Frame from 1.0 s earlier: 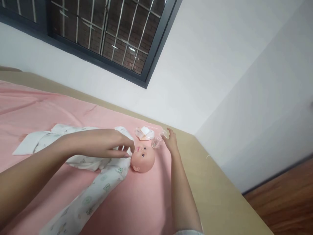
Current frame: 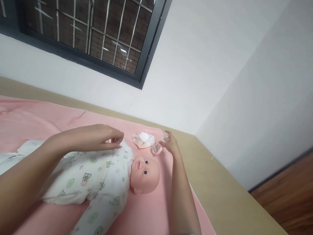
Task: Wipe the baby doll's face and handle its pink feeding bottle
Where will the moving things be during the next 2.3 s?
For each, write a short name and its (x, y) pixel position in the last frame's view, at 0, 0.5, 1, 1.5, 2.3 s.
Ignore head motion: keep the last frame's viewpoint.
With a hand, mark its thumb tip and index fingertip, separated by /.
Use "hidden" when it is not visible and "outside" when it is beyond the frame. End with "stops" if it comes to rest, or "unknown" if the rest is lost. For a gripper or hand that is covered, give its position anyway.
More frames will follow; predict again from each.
pink feeding bottle: (159, 146) (142, 134) (131, 134) (120, 124) (89, 127)
clear bottle cap: (165, 137) (154, 129) (143, 131) (159, 125) (153, 147)
left hand: (119, 145)/(111, 149) (135, 140)/(139, 117) (132, 143)/(138, 121) (119, 130)/(125, 115) (87, 129)/(91, 117)
right hand: (160, 142)/(164, 132) (143, 136)/(153, 116) (132, 137)/(141, 117) (149, 128)/(163, 114) (151, 149)/(156, 145)

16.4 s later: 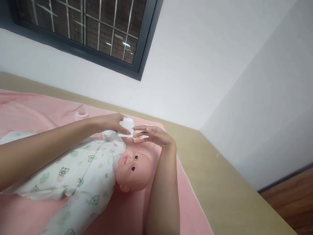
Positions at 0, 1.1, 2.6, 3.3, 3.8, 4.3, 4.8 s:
white folded wipe: (127, 127) (121, 155) (122, 148) (124, 153) (118, 152) (119, 158) (118, 153)
left hand: (131, 136)/(129, 132) (119, 160)/(120, 162) (126, 149)/(126, 153) (123, 153)/(127, 159) (122, 156)/(124, 158) (120, 161)/(123, 165) (116, 155)/(123, 160)
right hand: (148, 129)/(135, 130) (136, 138)/(128, 140) (136, 139)/(129, 142) (135, 138)/(129, 141) (135, 138)/(130, 140) (135, 139)/(130, 140) (134, 142)/(135, 146)

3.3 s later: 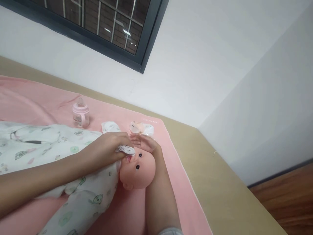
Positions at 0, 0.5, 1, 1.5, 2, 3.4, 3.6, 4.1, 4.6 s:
white folded wipe: (126, 150) (120, 149) (121, 155) (120, 150) (123, 150) (127, 149) (123, 139) (118, 128) (143, 118)
left hand: (127, 151)/(130, 157) (127, 154)/(128, 156) (125, 159)/(127, 163) (119, 153)/(126, 157) (120, 151)/(129, 156) (130, 147)/(133, 153) (129, 138)/(129, 141) (123, 130)/(125, 123) (97, 102)/(99, 99)
right hand: (137, 134)/(131, 137) (137, 134)/(131, 136) (137, 135)/(131, 136) (135, 138)/(136, 142) (135, 137)/(136, 143) (136, 136)/(134, 141) (139, 134)/(134, 137) (131, 132)/(125, 139) (144, 123)/(143, 123)

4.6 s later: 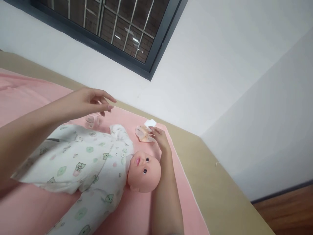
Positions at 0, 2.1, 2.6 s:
pink feeding bottle: (93, 120) hidden (119, 115)
clear bottle cap: hidden (161, 143) (170, 120)
white folded wipe: (151, 124) (147, 130) (147, 130)
right hand: (151, 129)/(149, 128) (158, 147)/(158, 138) (167, 125)/(171, 110)

